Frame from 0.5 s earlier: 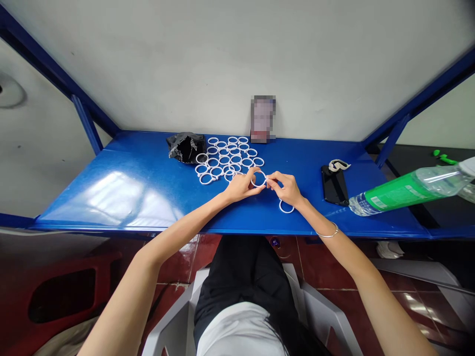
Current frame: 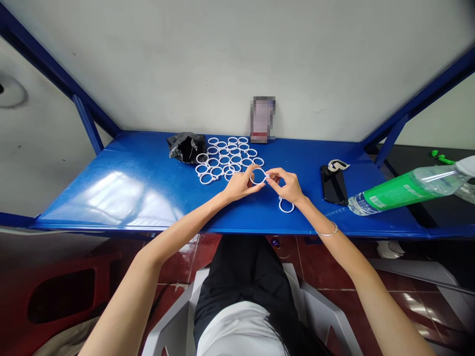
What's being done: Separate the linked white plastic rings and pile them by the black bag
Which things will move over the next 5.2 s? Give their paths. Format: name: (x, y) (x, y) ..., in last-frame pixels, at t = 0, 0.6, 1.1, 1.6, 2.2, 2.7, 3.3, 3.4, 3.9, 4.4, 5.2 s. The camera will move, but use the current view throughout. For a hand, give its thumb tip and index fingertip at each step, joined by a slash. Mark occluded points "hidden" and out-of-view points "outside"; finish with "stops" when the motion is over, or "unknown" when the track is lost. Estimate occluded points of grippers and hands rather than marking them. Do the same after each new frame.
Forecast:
left hand: (265, 184)/(261, 169) (268, 186)/(264, 171) (264, 181)/(266, 174) (262, 180)/(263, 178) stops

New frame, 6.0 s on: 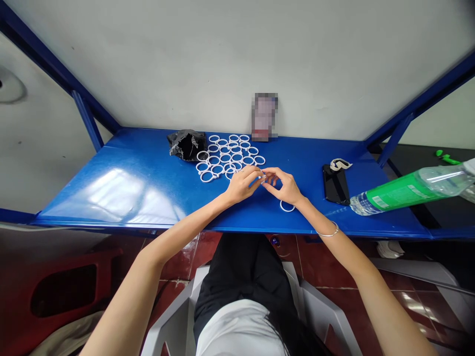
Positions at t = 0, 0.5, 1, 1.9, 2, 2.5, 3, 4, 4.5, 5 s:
white plastic ring: (263, 178) (264, 177) (264, 172) (266, 173) (265, 172) (263, 167) (261, 171) (261, 175) stops
left hand: (263, 179)/(263, 177) (264, 178)/(263, 178) (266, 178)/(264, 164) (267, 179)/(266, 176) (266, 179)/(264, 176) (264, 177)/(261, 174) (267, 183)/(262, 156) (268, 184)/(265, 166) stops
right hand: (263, 184)/(261, 172) (262, 184)/(258, 170) (268, 177)/(263, 164) (275, 173)/(269, 169) (274, 174)/(268, 167) (272, 173)/(272, 170) (271, 174)/(271, 172) (271, 175)/(271, 177) stops

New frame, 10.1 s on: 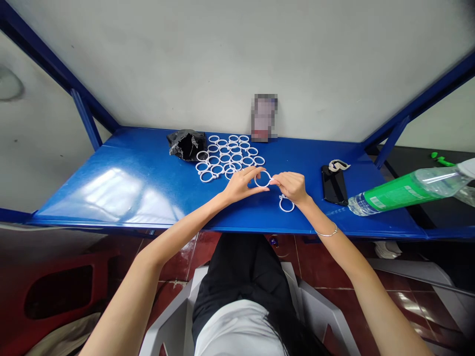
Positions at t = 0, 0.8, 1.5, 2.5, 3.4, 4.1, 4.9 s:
right hand: (269, 183)/(272, 182) (270, 184)/(271, 182) (268, 180)/(268, 181) (268, 178)/(266, 174) stops

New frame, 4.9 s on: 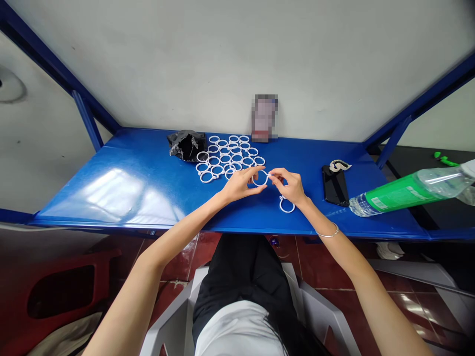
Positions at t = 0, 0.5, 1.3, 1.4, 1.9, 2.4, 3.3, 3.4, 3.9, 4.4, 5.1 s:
left hand: (265, 186)/(266, 169) (266, 187)/(266, 170) (265, 186)/(266, 170) (265, 186)/(266, 170) (267, 186)/(265, 168) (266, 185)/(265, 169) (266, 185)/(264, 169) (266, 185)/(264, 169) (265, 177)/(266, 179) (262, 170)/(263, 177) (260, 167)/(260, 168)

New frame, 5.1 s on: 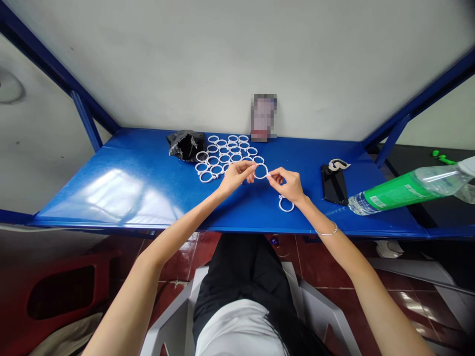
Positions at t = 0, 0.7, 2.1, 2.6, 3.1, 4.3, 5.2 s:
white plastic ring: (286, 204) (286, 204) (268, 191) (265, 192) (263, 178) (260, 170) (260, 173)
left hand: (259, 166)/(259, 168) (258, 168)/(257, 165) (267, 197)/(265, 196) (268, 201)/(263, 198) (268, 180)/(264, 184) (257, 167)/(258, 164) (267, 182)/(265, 165)
right hand: (267, 177)/(268, 178) (265, 176)/(266, 177) (277, 165)/(272, 166) (273, 170)/(268, 172) (271, 171)/(267, 173) stops

